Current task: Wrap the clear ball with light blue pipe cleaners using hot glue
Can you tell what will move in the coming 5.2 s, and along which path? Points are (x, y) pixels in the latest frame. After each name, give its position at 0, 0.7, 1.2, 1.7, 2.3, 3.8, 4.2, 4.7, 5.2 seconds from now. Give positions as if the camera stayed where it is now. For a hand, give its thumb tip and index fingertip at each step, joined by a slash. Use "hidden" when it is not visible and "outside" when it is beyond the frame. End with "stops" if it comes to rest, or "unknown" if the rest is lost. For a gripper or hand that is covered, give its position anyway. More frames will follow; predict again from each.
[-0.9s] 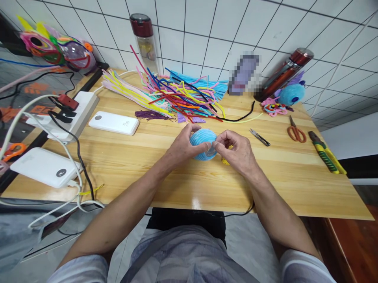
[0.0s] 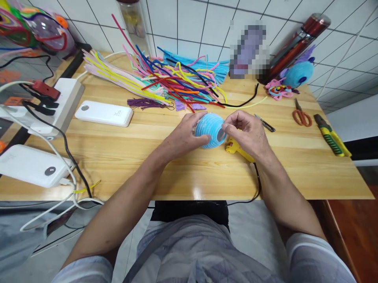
ball wrapped in light blue pipe cleaners: (210, 130) (209, 132) (207, 131) (208, 131) (203, 124) (201, 120) (203, 120) (204, 122) (209, 121)
left hand: (208, 138)/(210, 113) (215, 133)/(206, 119) (211, 134)/(207, 116) (212, 135)/(206, 114) (205, 118)/(195, 114) (202, 112)/(193, 109) (204, 112)/(195, 109) (207, 115)/(199, 110) (210, 116)/(203, 106)
right hand: (222, 126)/(226, 128) (217, 129)/(222, 131) (216, 128)/(222, 131) (226, 125)/(229, 122) (224, 135)/(226, 133) (206, 143)/(200, 122) (208, 145)/(203, 124) (216, 149)/(211, 132) (239, 150)/(240, 138)

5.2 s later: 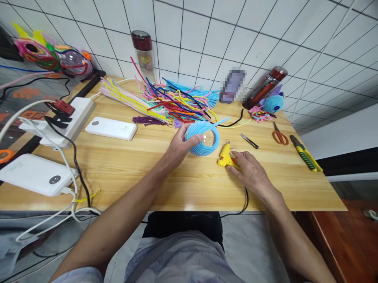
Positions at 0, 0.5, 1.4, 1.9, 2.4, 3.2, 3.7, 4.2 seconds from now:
yellow hot glue gun: (226, 157) (226, 157) (226, 157) (226, 157) (244, 140) (234, 144) stops
left hand: (203, 135)/(197, 126) (207, 149)/(199, 126) (208, 144)/(201, 128) (201, 135)/(195, 125) (199, 133)/(192, 123) (201, 134)/(196, 125) stops
right hand: (229, 164)/(229, 153) (229, 136)/(220, 134) (227, 147)/(225, 133) (230, 164)/(228, 157) (242, 151)/(231, 144) (239, 154)/(223, 152) stops

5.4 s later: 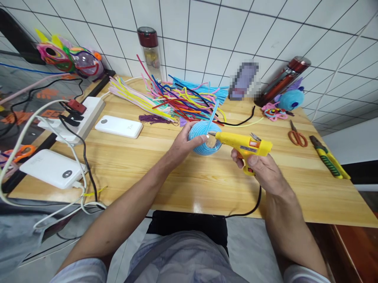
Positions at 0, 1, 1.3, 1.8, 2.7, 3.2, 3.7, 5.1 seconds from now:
ball wrapped in light blue pipe cleaners: (205, 138) (203, 137) (210, 145) (208, 146) (208, 145) (209, 147) (207, 144) (209, 147)
yellow hot glue gun: (244, 145) (228, 157) (228, 161) stops
left hand: (208, 136)/(203, 125) (204, 133)/(197, 123) (214, 144)/(207, 130) (214, 147)/(207, 132) (213, 145)/(206, 130) (213, 146)/(207, 132) (212, 143)/(205, 129) (214, 149)/(208, 130)
right hand: (248, 156)/(231, 156) (235, 166)/(232, 154) (237, 145)/(228, 131) (223, 140)/(215, 138) (224, 142)/(217, 143) stops

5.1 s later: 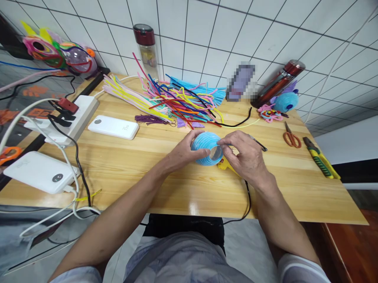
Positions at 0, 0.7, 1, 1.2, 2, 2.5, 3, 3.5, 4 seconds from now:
left hand: (212, 151)/(206, 132) (214, 154)/(208, 132) (212, 158)/(207, 133) (213, 157)/(207, 133) (212, 159)/(210, 136) (214, 158)/(209, 134) (214, 161)/(210, 134) (216, 158)/(210, 135) (214, 158)/(209, 133)
right hand: (224, 144)/(217, 146) (217, 144)/(220, 145) (218, 145)/(221, 146) (218, 145)/(221, 146) (216, 147)/(221, 145) (214, 148)/(214, 137) stops

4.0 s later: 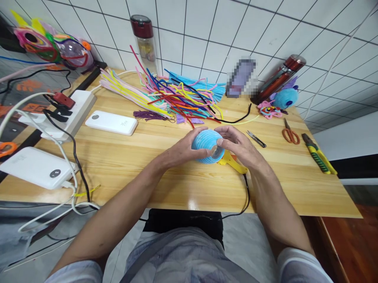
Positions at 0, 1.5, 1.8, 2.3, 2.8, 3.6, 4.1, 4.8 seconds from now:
ball wrapped in light blue pipe cleaners: (209, 146) (207, 147) (206, 147) (203, 138) (199, 129) (201, 129) stops
left hand: (214, 153)/(209, 129) (212, 152)/(209, 132) (212, 150)/(209, 134) (207, 139)/(199, 123) (202, 131)/(190, 115) (203, 133)/(192, 117) (200, 130)/(191, 118) (206, 136)/(192, 117)
right hand: (215, 142)/(214, 133) (214, 143)/(213, 134) (213, 144)/(212, 135) (220, 133)/(227, 125) (208, 140)/(212, 123) (206, 141)/(212, 126) stops

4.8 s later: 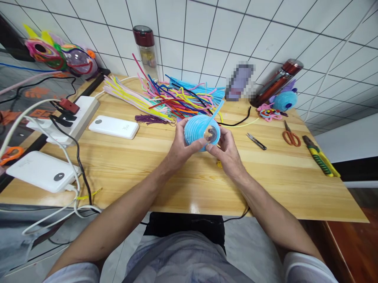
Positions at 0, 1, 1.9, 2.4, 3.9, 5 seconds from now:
ball wrapped in light blue pipe cleaners: (202, 133) (200, 135) (201, 135) (200, 137) (203, 145) (202, 147)
left hand: (206, 140)/(192, 121) (199, 133)/(189, 123) (199, 133)/(191, 123) (200, 134)/(191, 124) (208, 142)/(201, 131) (207, 144)/(201, 133)
right hand: (204, 144)/(212, 129) (199, 148)/(211, 130) (201, 148)/(212, 131) (207, 143)/(216, 125) (214, 141)/(218, 146) (215, 142)/(216, 144)

